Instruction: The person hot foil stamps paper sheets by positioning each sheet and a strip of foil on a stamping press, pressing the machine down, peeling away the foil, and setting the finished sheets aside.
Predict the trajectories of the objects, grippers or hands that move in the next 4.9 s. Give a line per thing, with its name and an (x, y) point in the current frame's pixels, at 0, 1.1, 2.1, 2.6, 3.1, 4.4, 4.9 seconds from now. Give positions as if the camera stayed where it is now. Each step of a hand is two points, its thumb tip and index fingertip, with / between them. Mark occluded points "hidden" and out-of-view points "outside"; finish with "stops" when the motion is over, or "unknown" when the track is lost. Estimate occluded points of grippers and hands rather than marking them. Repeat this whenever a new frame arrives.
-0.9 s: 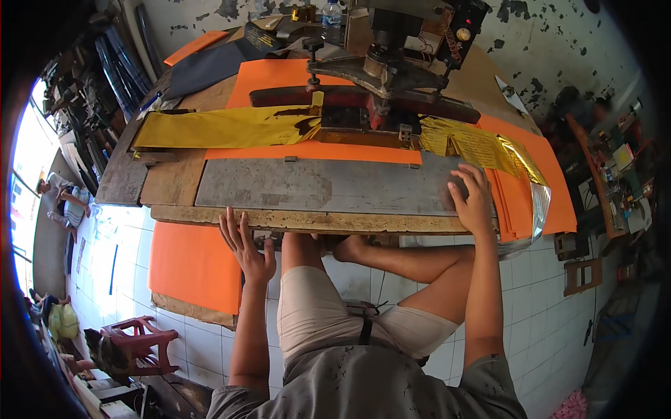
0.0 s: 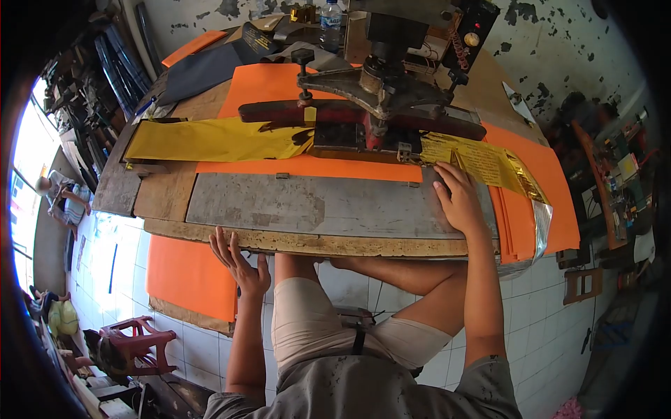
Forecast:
gold foil strip: (299, 139) (337, 173) (295, 257) (284, 256) (209, 308) (249, 288) (249, 288)
orange paper sheet: (283, 92) (283, 92) (283, 92) (283, 92) (283, 92) (283, 92) (292, 130)
left hand: (261, 251)/(233, 232) (294, 281)/(260, 255) (388, 342)/(398, 329) (306, 335)/(322, 301) (147, 317)/(160, 282) (202, 178)/(193, 167) (214, 155)/(203, 151)
right hand: (438, 185)/(439, 168) (464, 231)/(465, 215) (445, 331)/(456, 296) (409, 331)/(411, 328) (365, 328)/(367, 308) (425, 184)/(431, 185) (411, 176)/(420, 178)

